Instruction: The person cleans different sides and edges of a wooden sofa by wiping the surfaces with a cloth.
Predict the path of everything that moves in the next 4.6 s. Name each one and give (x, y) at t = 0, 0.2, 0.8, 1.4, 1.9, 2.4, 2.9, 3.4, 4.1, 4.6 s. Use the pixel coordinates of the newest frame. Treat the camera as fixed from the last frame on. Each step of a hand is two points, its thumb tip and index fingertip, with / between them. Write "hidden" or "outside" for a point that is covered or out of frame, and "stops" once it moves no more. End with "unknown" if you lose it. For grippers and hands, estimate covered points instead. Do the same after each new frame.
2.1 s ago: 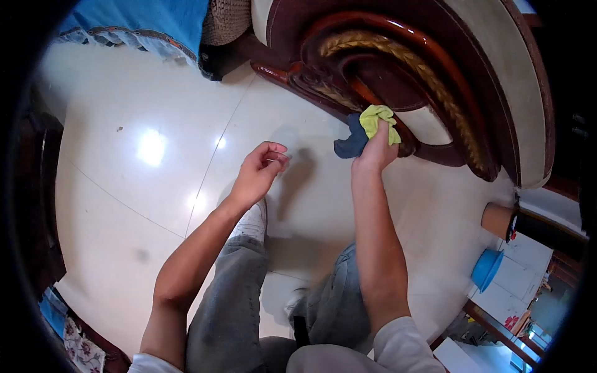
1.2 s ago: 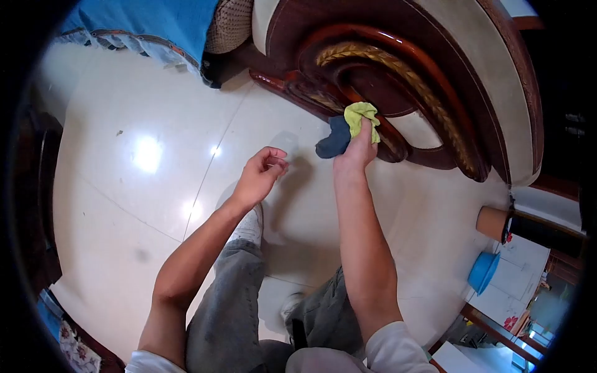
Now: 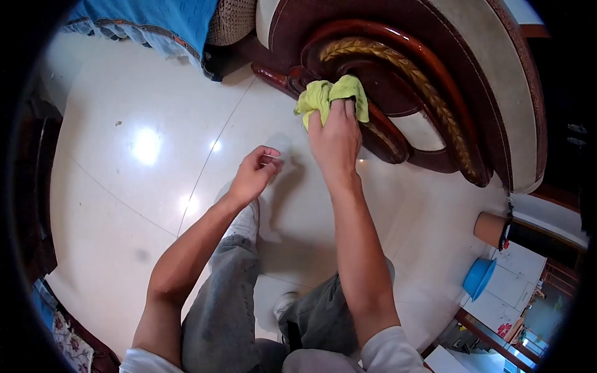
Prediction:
yellow-green and dark gray cleaning cloth: (330, 99) (345, 104) (328, 101) (385, 152) (392, 179) (387, 229) (373, 201) (317, 170) (297, 144) (292, 98)
left hand: (275, 165)/(279, 156) (275, 167)/(278, 158) (270, 167)/(273, 158) (291, 179)/(296, 168) (293, 181)/(298, 172) (375, 182)/(381, 158) (377, 201)/(372, 184) (319, 167)/(307, 155) (299, 157)/(280, 139) (298, 105)/(282, 95)
right hand: (319, 110)/(335, 105) (336, 117)/(355, 106) (310, 109)/(338, 96) (380, 167)/(397, 153) (405, 175)/(405, 162) (404, 232)/(387, 209) (375, 201)/(394, 181) (315, 188)/(329, 153) (301, 153)/(302, 148) (317, 169)/(310, 165)

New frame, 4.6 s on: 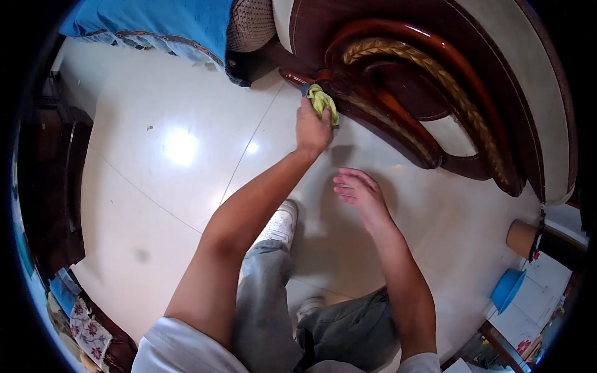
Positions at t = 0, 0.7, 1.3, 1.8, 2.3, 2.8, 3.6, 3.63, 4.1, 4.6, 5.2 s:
yellow-green and dark gray cleaning cloth: (321, 103) (371, 141) (329, 101) (331, 99) (354, 114) (327, 120) (330, 107) (330, 107) (341, 117) (351, 120) (334, 122)
left hand: (327, 109)/(311, 100) (365, 157)/(358, 131) (328, 102)/(318, 102) (333, 115)/(326, 94) (354, 124)/(343, 91) (327, 131)/(322, 107) (328, 98)/(322, 88) (328, 99)/(322, 88) (341, 108)/(330, 93) (351, 113)/(340, 97) (334, 125)/(329, 108)
right hand: (346, 175)/(341, 171) (367, 161)/(364, 161) (327, 196)/(322, 193) (328, 196)/(323, 192) (331, 197)/(327, 193) (334, 198)/(330, 193) (335, 192)/(332, 187) (335, 192)/(332, 187) (334, 195)/(331, 189) (332, 195)/(328, 190) (338, 190)/(334, 186)

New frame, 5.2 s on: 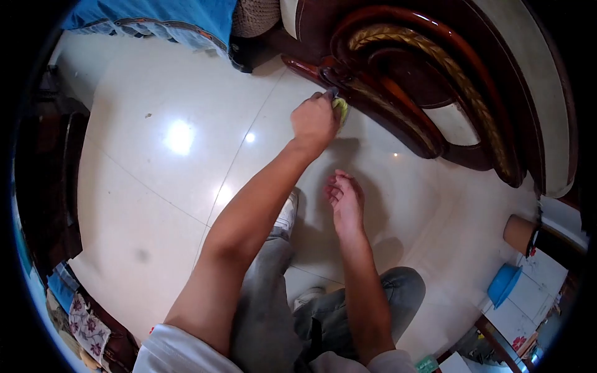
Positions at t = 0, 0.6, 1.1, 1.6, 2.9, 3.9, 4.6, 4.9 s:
yellow-green and dark gray cleaning cloth: (337, 108) (348, 156) (321, 95) (359, 121) (324, 107) (371, 127) (403, 155) (410, 162)
left hand: (337, 111)/(332, 93) (335, 130)/(349, 139) (292, 160)/(292, 129) (290, 160)/(292, 129) (291, 160)/(293, 129) (323, 172)/(335, 148) (332, 176)/(344, 157) (329, 177)/(344, 157)
right hand: (340, 176)/(336, 172) (346, 140)/(360, 125) (339, 78)/(344, 89) (376, 108)/(381, 116) (342, 83)/(341, 90) (391, 112)/(392, 117) (425, 146)/(423, 146) (429, 154)/(422, 151)

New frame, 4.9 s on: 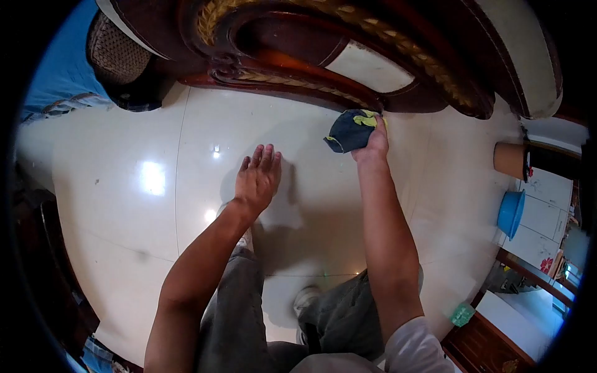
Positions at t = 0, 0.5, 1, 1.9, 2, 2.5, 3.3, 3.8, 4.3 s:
yellow-green and dark gray cleaning cloth: (355, 129) (348, 117) (278, 100) (343, 118) (323, 111) (346, 121) (335, 114) (285, 106) (216, 96)
right hand: (373, 113)/(365, 111) (381, 104)/(357, 94) (307, 74)/(302, 77) (369, 104)/(365, 103) (349, 98)/(346, 98) (376, 109)/(362, 101) (366, 99)/(351, 93) (314, 83)/(315, 85) (233, 68)/(241, 70)

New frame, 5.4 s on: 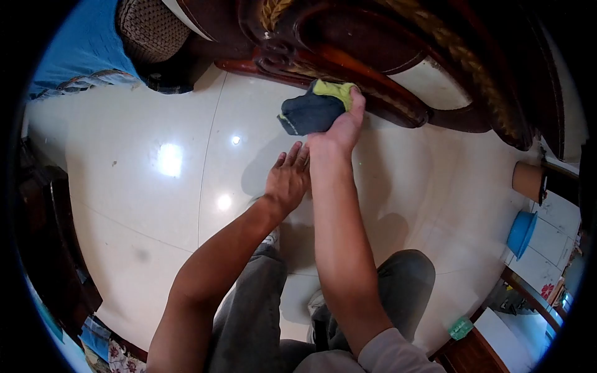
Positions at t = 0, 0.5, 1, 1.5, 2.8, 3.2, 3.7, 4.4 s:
yellow-green and dark gray cleaning cloth: (317, 106) (307, 114) (332, 112) (362, 146) (387, 131) (385, 136) (382, 139) (335, 128)
right hand: (357, 86)/(343, 80) (322, 82)/(327, 82) (368, 89)/(361, 87) (392, 138)/(380, 129) (408, 128)/(407, 120) (403, 127)/(406, 124) (397, 128)/(411, 127) (352, 118)/(363, 104)

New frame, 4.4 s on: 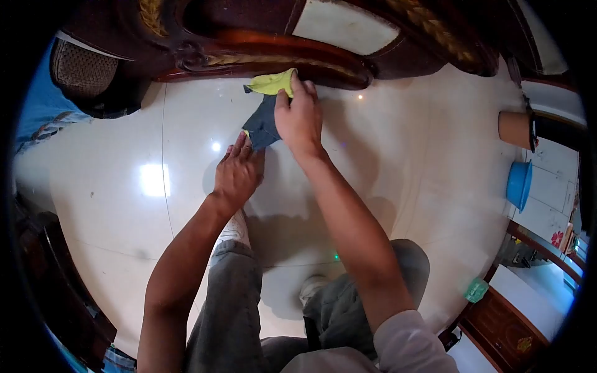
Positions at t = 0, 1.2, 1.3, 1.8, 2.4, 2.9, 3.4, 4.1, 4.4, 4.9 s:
yellow-green and dark gray cleaning cloth: (270, 107) (324, 104) (323, 104) (284, 99) (193, 101) (178, 125) (174, 110) (174, 105) (194, 114) (205, 112)
left hand: (253, 176)/(259, 142) (255, 169)/(262, 139) (254, 166)/(261, 139) (256, 173)/(261, 138) (261, 167)/(260, 139) (258, 163)/(259, 143) (228, 151)/(245, 136) (255, 167)/(262, 144) stops
right hand: (284, 93)/(296, 76) (338, 89)/(352, 87) (337, 88)/(351, 85) (286, 89)/(305, 72) (187, 93)/(202, 77) (182, 111)/(187, 87) (174, 89)/(194, 80) (184, 97)/(174, 86) (208, 109)/(198, 93) (219, 110)/(209, 99)

